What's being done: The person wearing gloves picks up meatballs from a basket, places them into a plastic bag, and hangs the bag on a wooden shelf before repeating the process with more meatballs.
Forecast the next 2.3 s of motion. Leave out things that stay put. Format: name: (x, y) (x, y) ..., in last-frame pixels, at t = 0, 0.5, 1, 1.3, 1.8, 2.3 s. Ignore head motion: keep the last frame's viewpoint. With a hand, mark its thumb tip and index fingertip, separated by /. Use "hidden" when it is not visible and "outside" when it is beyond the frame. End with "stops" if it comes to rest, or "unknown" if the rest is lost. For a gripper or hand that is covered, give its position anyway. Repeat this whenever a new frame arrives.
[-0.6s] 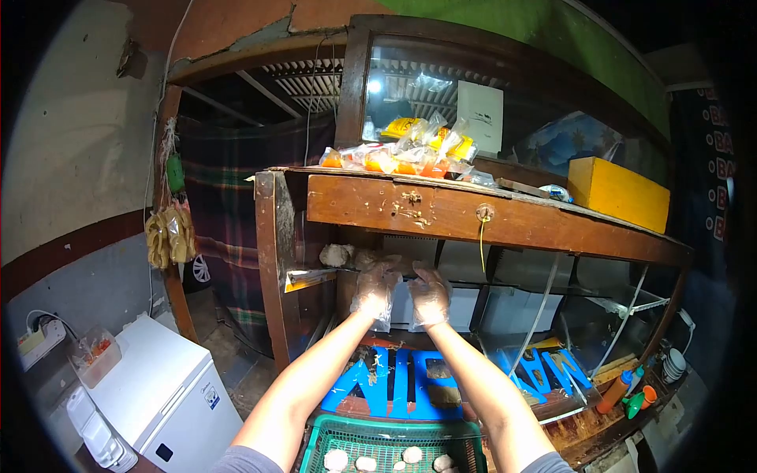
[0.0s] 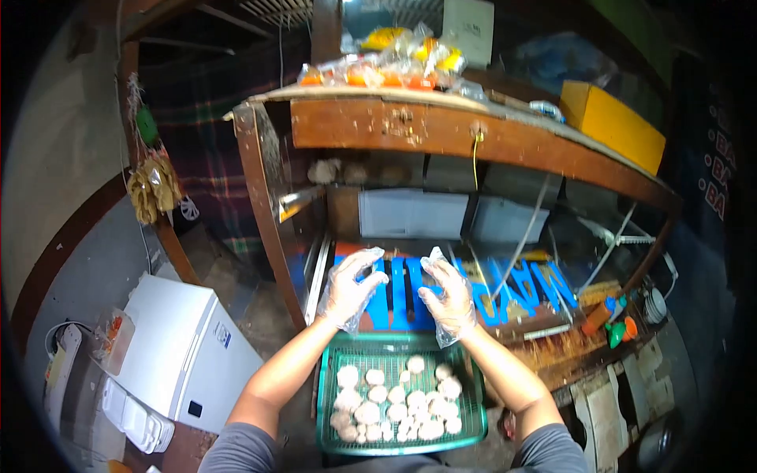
left hand: (384, 277)/(379, 255) (357, 365)/(358, 345) (335, 394)/(337, 378) (336, 408)/(341, 394) (345, 411)/(347, 399) (340, 413)/(341, 400)
right hand: (423, 292)/(428, 265) (423, 372)/(425, 351) (387, 409)/(388, 388) (376, 413)/(378, 391) (379, 416)/(377, 394) (372, 411)/(370, 391)

